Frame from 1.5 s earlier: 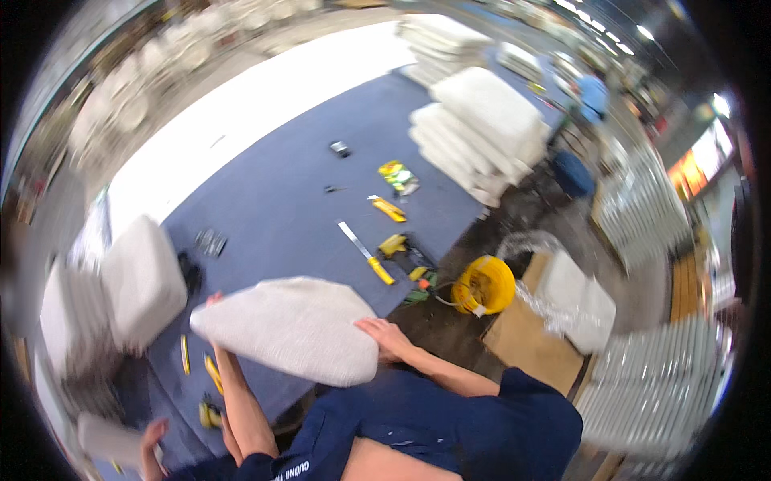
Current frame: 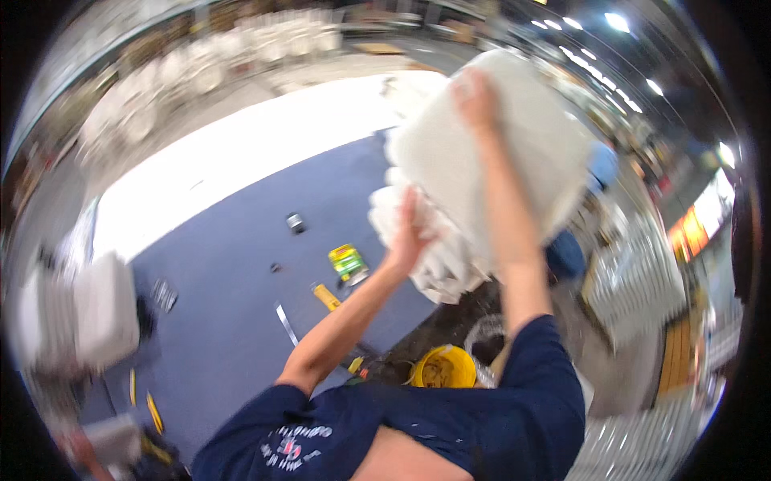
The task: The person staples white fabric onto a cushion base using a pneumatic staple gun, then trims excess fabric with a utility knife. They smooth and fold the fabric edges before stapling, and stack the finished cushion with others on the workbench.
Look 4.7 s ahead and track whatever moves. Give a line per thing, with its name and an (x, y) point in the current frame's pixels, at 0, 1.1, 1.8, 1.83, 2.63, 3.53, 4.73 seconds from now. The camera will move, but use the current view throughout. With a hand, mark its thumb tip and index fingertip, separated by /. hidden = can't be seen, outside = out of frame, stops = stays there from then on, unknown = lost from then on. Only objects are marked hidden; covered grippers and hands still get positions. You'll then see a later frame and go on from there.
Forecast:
white fabric seat cushion: (494, 156) (462, 184) stops
black smartphone: (164, 295) (164, 295) (164, 295) (164, 295) (164, 295) (172, 315) (206, 405)
black pouch with strap: hidden hidden hidden hidden (302, 393) (302, 393) (293, 412)
left hand: (395, 209)/(414, 202) (328, 384)/(332, 381) (348, 403)/(346, 405) (346, 405)/(343, 408) (209, 358)/(206, 358) (181, 321)/(178, 322) (269, 428)/(270, 423)
right hand: (450, 95)/(461, 82) (342, 353)/(338, 345) (344, 352)/(343, 344) (337, 360)/(335, 352) (267, 374)/(281, 387) (274, 372)/(285, 389) (337, 442)/(338, 439)

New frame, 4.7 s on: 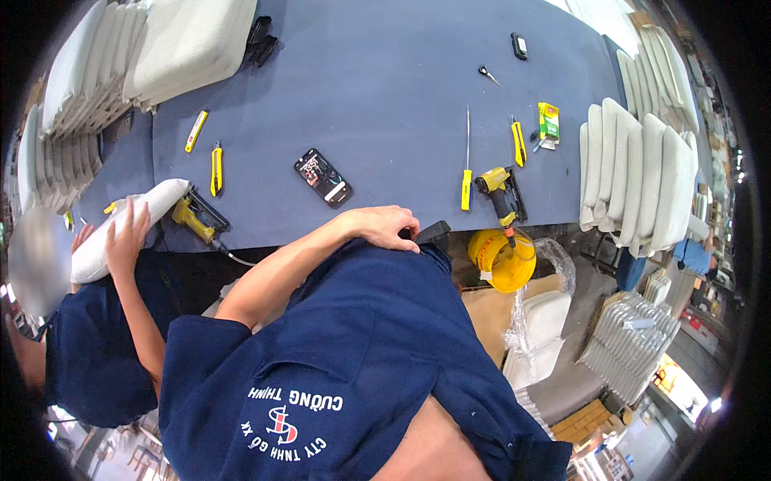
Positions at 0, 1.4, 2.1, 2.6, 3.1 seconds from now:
black pouch with strap: (430, 234) (436, 248) (492, 258) (451, 96) (412, 117)
left hand: (415, 252)/(408, 241) (417, 253)/(421, 246) (333, 180)/(335, 169) (288, 214)/(290, 197) (281, 178)/(286, 157)
right hand: (429, 278)/(428, 274) (469, 266)/(463, 258) (501, 236)/(502, 212) (440, 88)/(439, 60) (393, 175)/(391, 151)

